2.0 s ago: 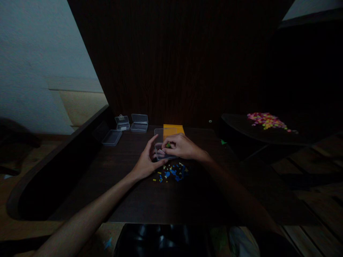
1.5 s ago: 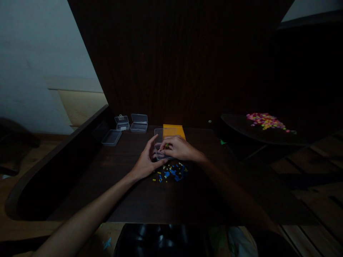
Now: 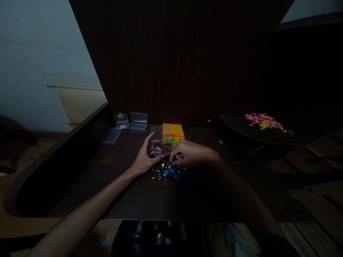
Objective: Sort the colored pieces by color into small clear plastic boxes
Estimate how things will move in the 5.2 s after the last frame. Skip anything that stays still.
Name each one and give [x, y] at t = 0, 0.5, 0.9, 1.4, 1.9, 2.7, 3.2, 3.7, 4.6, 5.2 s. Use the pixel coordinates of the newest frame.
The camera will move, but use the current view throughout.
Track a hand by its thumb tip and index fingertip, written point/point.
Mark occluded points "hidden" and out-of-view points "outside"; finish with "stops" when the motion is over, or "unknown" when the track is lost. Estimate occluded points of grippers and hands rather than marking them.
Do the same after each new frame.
right hand: [175, 163]/[171, 165] [172, 164]/[167, 165] [171, 163]/[170, 163] [173, 167]/[170, 164] [171, 163]/[170, 164] [172, 166]/[170, 165] [172, 165]/[170, 164] [174, 166]/[173, 167] [161, 150]/[158, 150] [170, 161]/[168, 162]

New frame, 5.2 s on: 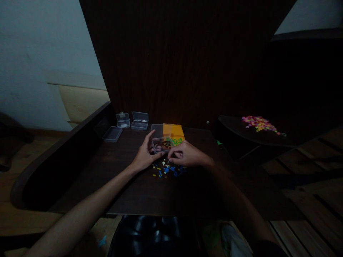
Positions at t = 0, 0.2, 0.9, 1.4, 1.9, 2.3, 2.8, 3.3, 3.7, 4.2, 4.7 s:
right hand: [170, 159]/[168, 160] [171, 162]/[168, 162] [167, 159]/[162, 159] [166, 159]/[163, 159] [170, 150]/[168, 151] [164, 147]/[162, 148] [163, 149]/[160, 151] [163, 147]/[160, 148] [166, 150]/[161, 150] stops

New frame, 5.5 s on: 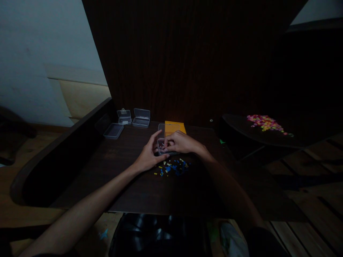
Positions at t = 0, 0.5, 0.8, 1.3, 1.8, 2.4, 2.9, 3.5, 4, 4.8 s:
right hand: [167, 150]/[166, 149] [167, 149]/[164, 150] [166, 150]/[164, 150] [169, 148]/[164, 148] [179, 147]/[173, 147] [175, 165]/[168, 165] [179, 163]/[171, 162] [174, 166]/[169, 165] [172, 167]/[169, 167] [176, 164]/[173, 163]

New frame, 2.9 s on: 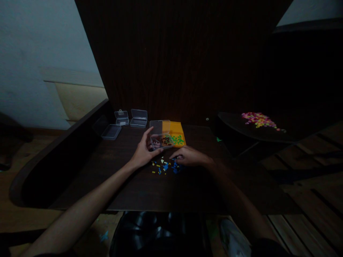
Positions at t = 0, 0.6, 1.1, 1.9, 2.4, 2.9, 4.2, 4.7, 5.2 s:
right hand: [176, 161]/[169, 160] [172, 164]/[167, 164] [170, 165]/[168, 165] [174, 163]/[171, 162] [174, 163]/[172, 163] [174, 152]/[174, 151] [170, 147]/[167, 147] [169, 149]/[164, 149] [173, 145]/[165, 148]

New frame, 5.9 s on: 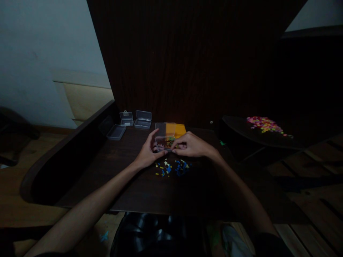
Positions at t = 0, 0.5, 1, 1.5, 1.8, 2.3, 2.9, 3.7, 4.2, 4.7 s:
clear plastic box with hinged lid: [165, 141] [163, 139] [160, 136] [160, 136] [162, 138] [163, 138] [164, 139] [165, 139] [162, 137] [160, 136]
left hand: [168, 153]/[159, 130] [166, 151]/[156, 129] [163, 149]/[152, 128] [164, 150]/[154, 128] [166, 151]/[156, 129] [166, 153]/[157, 129] [167, 153]/[158, 129] [166, 153]/[157, 130] [164, 149]/[154, 128] [164, 149]/[153, 128]
right hand: [175, 151]/[171, 152] [174, 172]/[172, 172] [173, 169]/[172, 169] [174, 156]/[173, 156] [171, 143]/[170, 142] [168, 146]/[166, 147] [170, 148]/[166, 149] [175, 143]/[172, 144] [178, 159]/[172, 159] [172, 160]/[166, 162]

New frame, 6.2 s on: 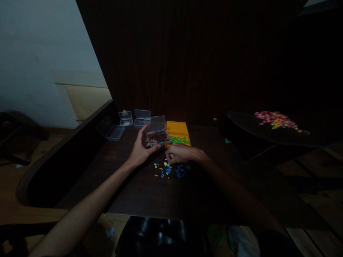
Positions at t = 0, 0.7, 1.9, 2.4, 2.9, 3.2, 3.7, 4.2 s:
clear plastic box with hinged lid: [156, 133] [156, 133] [155, 131] [163, 138] [163, 140] stops
left hand: [160, 147]/[149, 126] [160, 147]/[149, 125] [159, 145]/[147, 124] [167, 153]/[157, 129] [168, 156]/[160, 131] stops
right hand: [170, 164]/[169, 162] [175, 156]/[173, 157] [166, 161]/[164, 163] [167, 148]/[166, 149] [162, 151]/[163, 153] [163, 153]/[161, 154] [164, 153]/[159, 153] [166, 146]/[161, 147]

